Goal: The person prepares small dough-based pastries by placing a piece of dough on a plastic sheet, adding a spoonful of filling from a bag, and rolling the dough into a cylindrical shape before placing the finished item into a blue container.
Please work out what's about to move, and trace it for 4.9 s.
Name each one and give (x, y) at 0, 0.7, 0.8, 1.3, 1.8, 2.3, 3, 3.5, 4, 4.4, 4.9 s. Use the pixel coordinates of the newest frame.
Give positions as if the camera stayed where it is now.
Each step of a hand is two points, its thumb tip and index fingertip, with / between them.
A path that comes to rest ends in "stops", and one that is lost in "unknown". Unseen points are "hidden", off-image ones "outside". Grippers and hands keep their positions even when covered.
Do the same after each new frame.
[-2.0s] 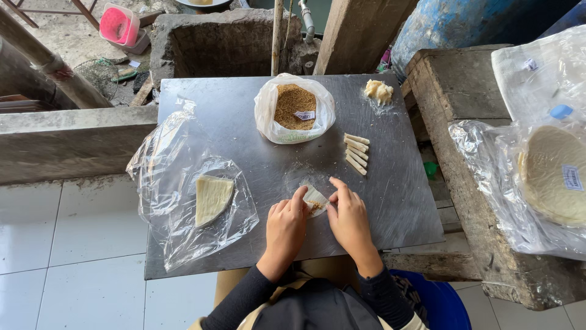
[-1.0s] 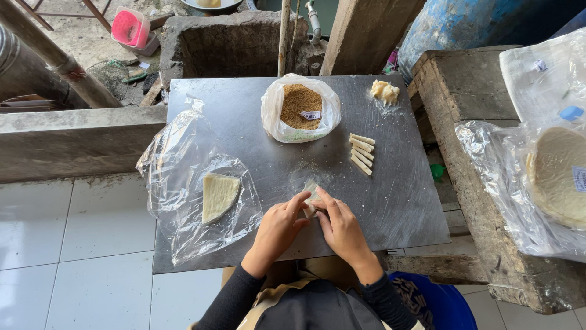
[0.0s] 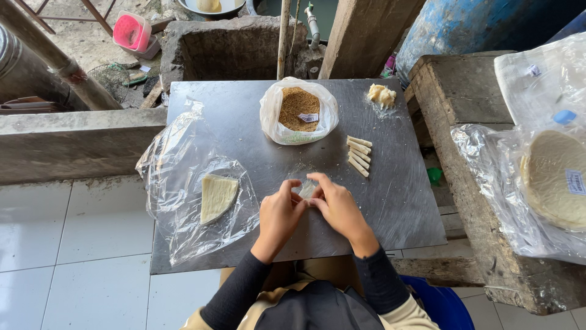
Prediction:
triangular pastry wrapper: (307, 192) (308, 193) (306, 193) (309, 190) (310, 192) (310, 199) (308, 184) (326, 175) (333, 165) stops
left hand: (306, 200)/(298, 184) (306, 201)/(302, 189) (306, 200)/(294, 184) (304, 197)/(301, 182) (303, 198)/(302, 184) (302, 195)/(286, 171) (303, 190)/(290, 166) (319, 187)/(309, 167) (328, 179)/(312, 156) (332, 181)/(310, 156) (329, 179)/(307, 155)
right hand: (312, 200)/(311, 176) (314, 200)/(315, 182) (313, 199)/(320, 176) (314, 197)/(317, 177) (314, 200)/(311, 182) (312, 193)/(315, 176) (323, 189)/(322, 169) (397, 125)/(383, 108) (364, 165)/(351, 161) (359, 168)/(336, 167) (360, 171)/(334, 174)

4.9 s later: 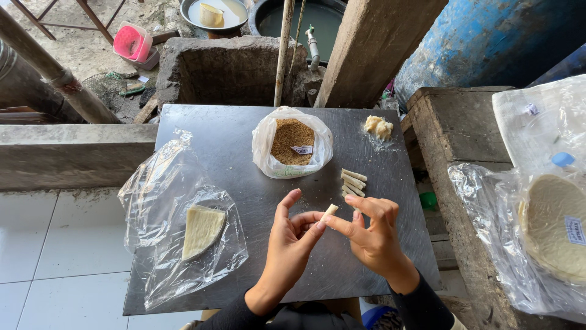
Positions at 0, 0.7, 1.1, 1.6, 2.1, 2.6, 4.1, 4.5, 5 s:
triangular pastry wrapper: (328, 214) (338, 224) (359, 192) (354, 198) (354, 198) (354, 198) hidden hidden hidden
triangular pastry wrapper: hidden hidden hidden (213, 221) (202, 222) (299, 237) stops
left hand: (322, 222)/(299, 192) (332, 233)/(312, 195) (226, 223)/(204, 194) (217, 235)/(204, 218) (203, 225)/(188, 211) (295, 253)/(292, 231) (288, 250)/(279, 226) stops
right hand: (355, 215)/(327, 219) (349, 220)/(349, 209) (366, 197)/(373, 184) (364, 214)/(373, 199) (359, 229)/(366, 214) (331, 237)/(320, 222) (396, 157)/(378, 142) (315, 236)/(298, 222) (319, 234)/(304, 225)

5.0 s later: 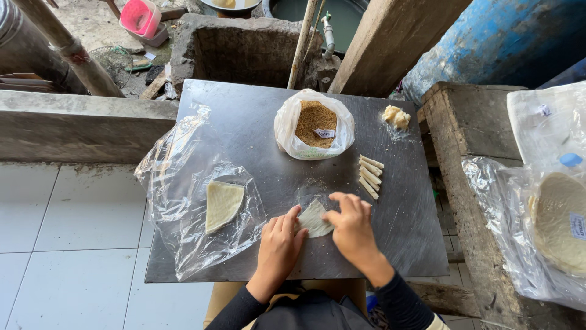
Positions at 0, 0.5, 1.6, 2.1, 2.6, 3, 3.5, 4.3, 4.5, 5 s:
small white scoop: (324, 134) (323, 132) (317, 125) (339, 174) (335, 158) (333, 146) (330, 131) (322, 130) stops
left hand: (304, 231)/(297, 206) (303, 227)/(297, 205) (303, 227)/(296, 207) (299, 229)/(291, 208) (294, 227)/(290, 207) (300, 224)/(298, 204) (310, 225)/(306, 204) stops
right hand: (335, 213)/(321, 203) (327, 133)/(325, 126) (326, 118)/(328, 103) (348, 168)/(353, 155) (315, 230)/(310, 224) (335, 227)/(328, 216) (337, 126)/(341, 112) (334, 225)/(341, 204) (331, 228)/(342, 201) (327, 226)/(332, 202)

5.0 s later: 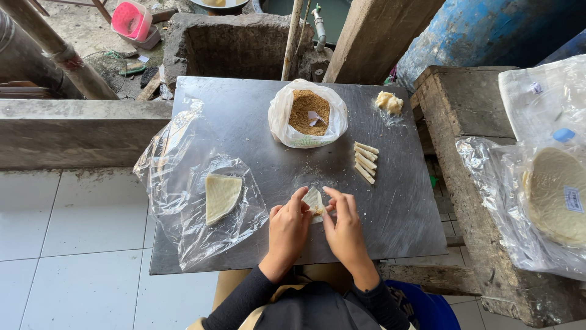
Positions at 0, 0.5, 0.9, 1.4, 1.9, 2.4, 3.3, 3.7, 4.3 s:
left hand: (309, 212)/(305, 189) (300, 225)/(309, 197) (304, 210)/(306, 192) (308, 203)/(304, 181) (305, 205)/(304, 187) (307, 206)/(297, 184) (306, 213)/(304, 195) (309, 214)/(303, 196) (275, 189)/(255, 167)
right hand: (324, 212)/(327, 188) (316, 217)/(316, 194) (315, 216)/(319, 188) (314, 201)/(317, 177) (313, 205)/(322, 180) (317, 204)/(322, 183) (317, 210)/(319, 192) (316, 208)/(319, 190) (309, 204)/(306, 187)

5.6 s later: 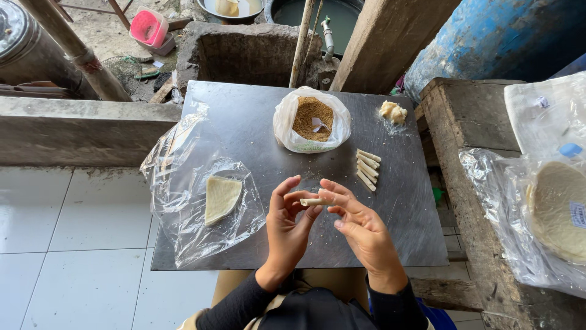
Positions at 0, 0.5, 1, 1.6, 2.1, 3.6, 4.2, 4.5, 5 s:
triangular pastry wrapper: (312, 202) (313, 202) (312, 204) (317, 208) (314, 208) (365, 165) hidden hidden hidden
triangular pastry wrapper: hidden hidden hidden hidden hidden (220, 188) (313, 210) (312, 216) (309, 218)
left hand: (319, 208)/(299, 180) (319, 207)/(296, 179) (318, 207)/(298, 184) (319, 211)/(298, 185) (316, 212)/(291, 183) (219, 189)/(206, 176) (309, 232)/(320, 217) (294, 220)/(293, 205) (296, 221)/(294, 206)
right hand: (340, 225)/(323, 195) (344, 216)/(328, 202) (351, 217)/(328, 201) (349, 214)/(329, 196) (352, 215)/(332, 200) (409, 136)/(398, 117) (370, 176)/(361, 163) (332, 204)/(316, 198) (324, 211)/(311, 197)

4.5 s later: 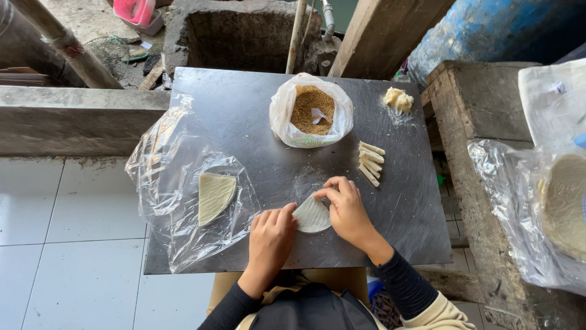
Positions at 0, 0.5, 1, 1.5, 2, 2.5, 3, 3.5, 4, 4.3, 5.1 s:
small white scoop: (318, 116) (318, 116) (318, 116) (318, 116) (318, 112) (331, 177) (335, 176) (338, 174) (312, 111) stops
left hand: (294, 219)/(292, 204) (296, 220)/(293, 205) (297, 219)/(291, 204) (296, 219)/(294, 201) (296, 218)/(290, 199) (291, 221)/(288, 199) (287, 219)/(285, 201) (301, 223)/(299, 201) (306, 220)/(303, 199) (305, 221)/(306, 204) (308, 231)/(313, 207)
right hand: (333, 202)/(316, 196) (325, 209)/(311, 195) (344, 136)/(344, 125) (321, 104)/(312, 91) (328, 107)/(325, 89) (344, 173)/(341, 155) (315, 227)/(301, 215) (354, 174)/(351, 158) (327, 135)/(333, 121) (333, 221)/(339, 201) (319, 219)/(322, 199)

